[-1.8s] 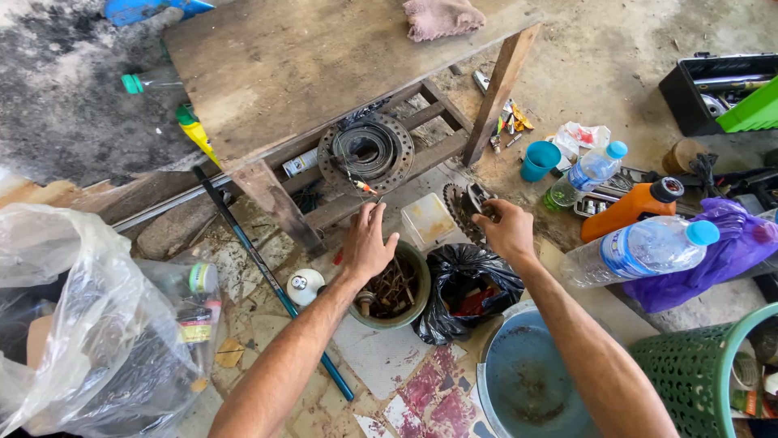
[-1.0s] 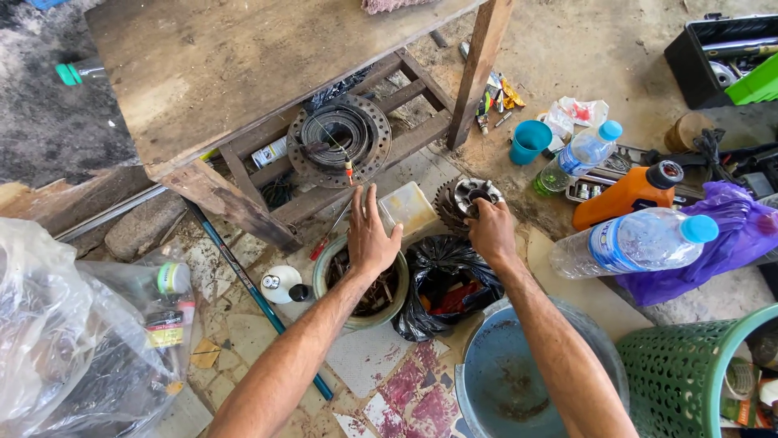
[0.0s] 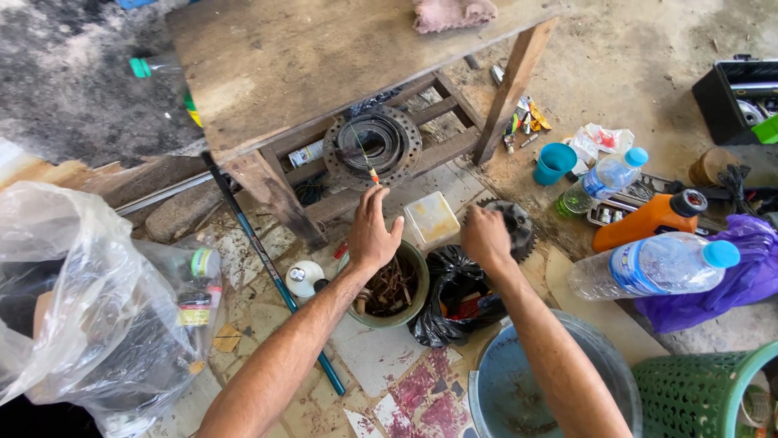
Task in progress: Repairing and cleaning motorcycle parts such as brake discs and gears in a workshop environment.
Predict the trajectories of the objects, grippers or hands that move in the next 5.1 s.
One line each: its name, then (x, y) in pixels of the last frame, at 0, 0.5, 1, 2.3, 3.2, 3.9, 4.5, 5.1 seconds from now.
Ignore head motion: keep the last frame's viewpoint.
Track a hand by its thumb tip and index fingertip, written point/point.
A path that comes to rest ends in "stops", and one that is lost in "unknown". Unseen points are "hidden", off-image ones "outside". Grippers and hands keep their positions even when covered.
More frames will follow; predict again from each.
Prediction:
round dark ridged clutch assembly: (370, 142) (370, 142) (370, 142) (370, 142) (370, 142) (367, 136) (388, 142) (441, 213)
small orange and white fishing float: (373, 175) (352, 177) hidden (362, 203) (350, 181) (315, 171) hidden hidden
left hand: (401, 218)/(384, 188) (368, 218)/(350, 184) (352, 211)/(331, 174) (310, 222)/(306, 230) (318, 214)/(319, 192) (329, 217)/(332, 195) (355, 227)/(346, 226) (391, 250)/(391, 211)
right hand: (473, 223)/(470, 220) (357, 153)/(360, 167) (346, 129)/(340, 131) (361, 152)/(353, 158) (353, 182)/(348, 174) (362, 161)/(365, 144) (388, 167)/(397, 157) (446, 236)/(456, 223)

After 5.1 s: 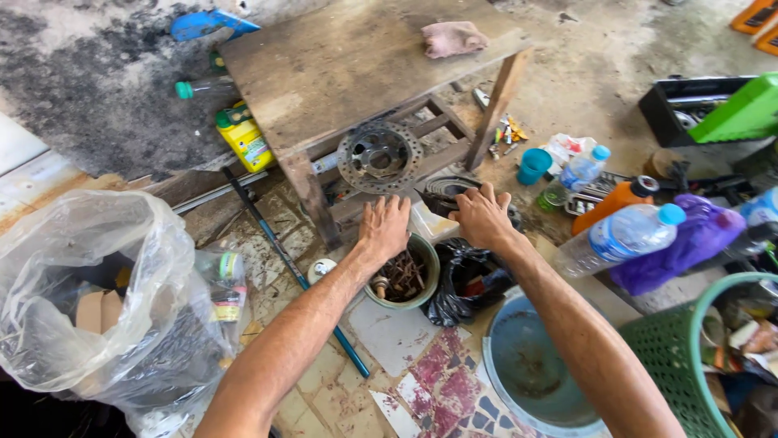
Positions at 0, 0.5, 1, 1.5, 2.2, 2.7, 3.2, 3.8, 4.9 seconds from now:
round dark ridged clutch assembly: (451, 195) (507, 260) (565, 301) (549, 346) (543, 357) (526, 359) (518, 346) (539, 356) (539, 356)
left hand: (407, 234)/(405, 198) (487, 272)/(499, 242) (549, 314)/(549, 287) (539, 346)/(525, 323) (496, 337)/(484, 309) (486, 334)/(478, 311) (484, 335)/(473, 311) (469, 328)/(462, 308) (490, 231)/(469, 210)
right hand: (454, 217)/(461, 206) (529, 279)/(523, 265) (571, 329)/(575, 299) (567, 354)/(566, 332) (553, 357)/(549, 324) (535, 354)/(524, 326) (524, 336)/(512, 314) (527, 337)/(517, 312) (581, 258)/(546, 218)

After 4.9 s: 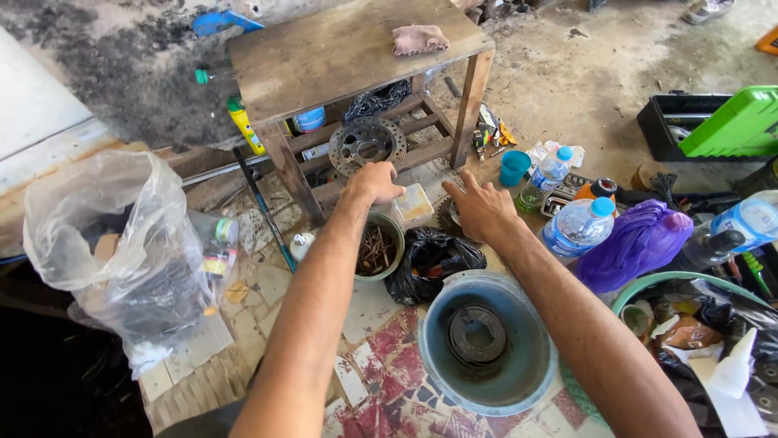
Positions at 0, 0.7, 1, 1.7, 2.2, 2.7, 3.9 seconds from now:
small crumpled black plastic bag: (377, 100) hidden hidden hidden hidden hidden (359, 105)
left hand: (404, 193)/(393, 177) (388, 178)/(388, 169) (398, 177)/(392, 160) (378, 149)/(372, 133) (381, 143)/(365, 125) (388, 118)/(381, 113) (383, 187)/(386, 139)
right hand: (469, 217)/(444, 182) (446, 188)/(432, 153) (427, 190)/(417, 155) (409, 161)/(400, 132) (403, 153)/(391, 119) (408, 150)/(391, 123) (379, 183)/(382, 157)

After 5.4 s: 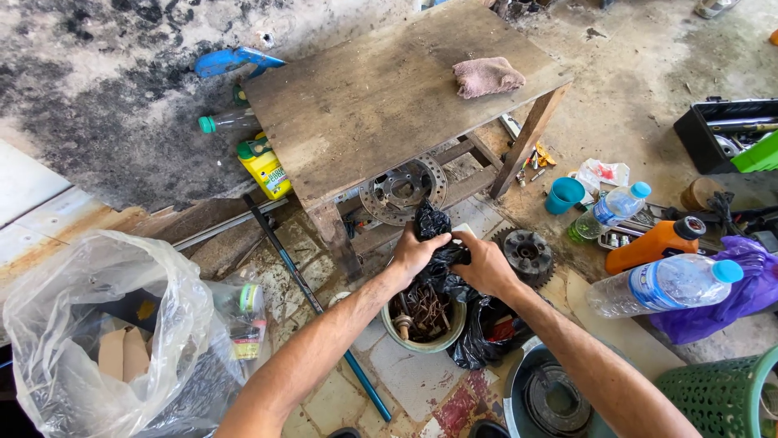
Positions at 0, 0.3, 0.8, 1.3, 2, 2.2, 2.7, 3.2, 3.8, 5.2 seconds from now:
small crumpled black plastic bag: (438, 240) (447, 249) (472, 248) (493, 244) (672, 283) outside outside outside outside outside
left hand: (447, 239)/(433, 230) (450, 248)/(423, 200) (478, 274)/(452, 217) (483, 251)/(476, 215) (646, 298)/(652, 258) (720, 336)/(744, 277) (732, 401)/outside (680, 385)/(730, 377) (669, 381)/(719, 365) (455, 242)/(455, 227)
right hand: (452, 271)/(455, 233) (463, 268)/(456, 239) (491, 249)/(500, 234) (509, 267)/(511, 241) (663, 312)/(696, 291) (770, 358)/outside outside (736, 425)/(757, 403) (733, 432)/(744, 398) (500, 245)/(500, 221)

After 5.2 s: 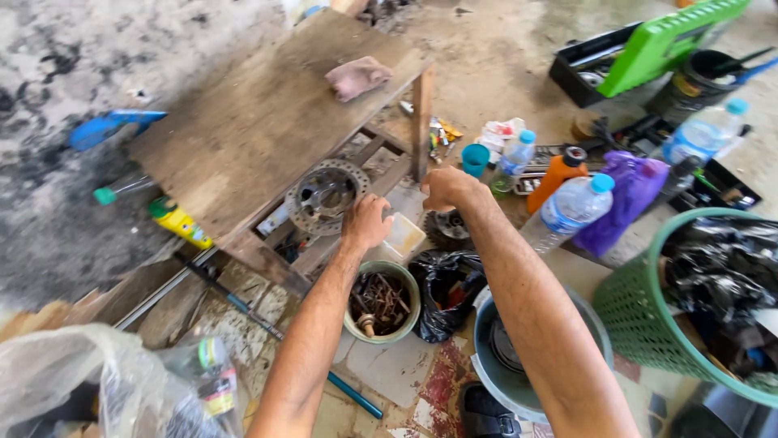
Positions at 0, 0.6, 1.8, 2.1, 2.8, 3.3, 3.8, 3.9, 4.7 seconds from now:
perforated metal brake disc: (327, 196) (327, 196) (322, 163) (319, 163) (330, 160) (351, 154) (371, 182) (375, 189) (378, 226)
left hand: (391, 220)/(387, 207) (330, 224)/(312, 212) (309, 206)/(291, 196) (307, 208)/(295, 203) (320, 215)/(302, 206) (343, 213)/(327, 203) (353, 223)/(337, 208) (356, 222)/(338, 210) (347, 227)/(370, 232)
right hand: (427, 208)/(422, 187) (379, 204)/(372, 190) (310, 189)/(313, 181) (311, 192)/(314, 186) (339, 183)/(348, 179) (360, 183)/(365, 175) (382, 213)/(388, 207) (385, 219)/(396, 213) (388, 253)/(396, 238)

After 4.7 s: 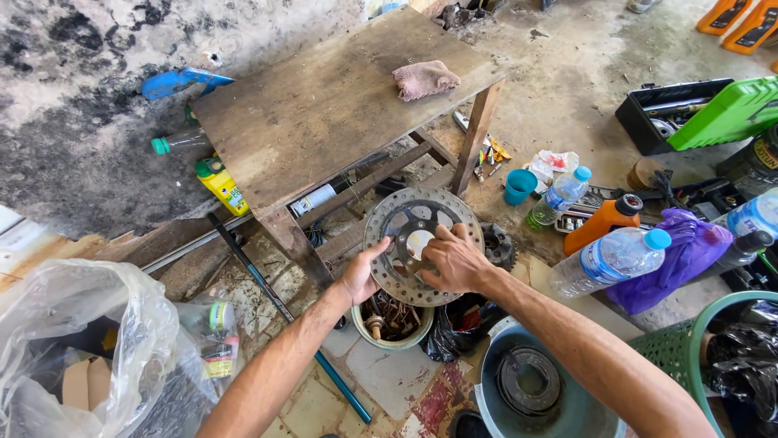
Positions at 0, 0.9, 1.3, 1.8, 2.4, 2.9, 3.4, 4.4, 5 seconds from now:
perforated metal brake disc: (422, 246) (480, 265) (497, 257) (493, 257) (483, 266) stops
left hand: (385, 237)/(406, 248) (418, 269)/(420, 270) (418, 265)/(417, 264) (392, 257)/(386, 252) (348, 286)/(341, 286) (309, 252)/(279, 231) (311, 248)/(295, 234) (319, 247)/(300, 230) (320, 250)/(301, 226)
right hand: (421, 275)/(432, 260) (479, 295)/(491, 285) (493, 281)/(507, 278) (488, 277)/(501, 278) (391, 228)/(390, 211) (367, 130)/(358, 135) (368, 132)/(367, 134) (378, 129)/(377, 131) (387, 132)/(381, 138)

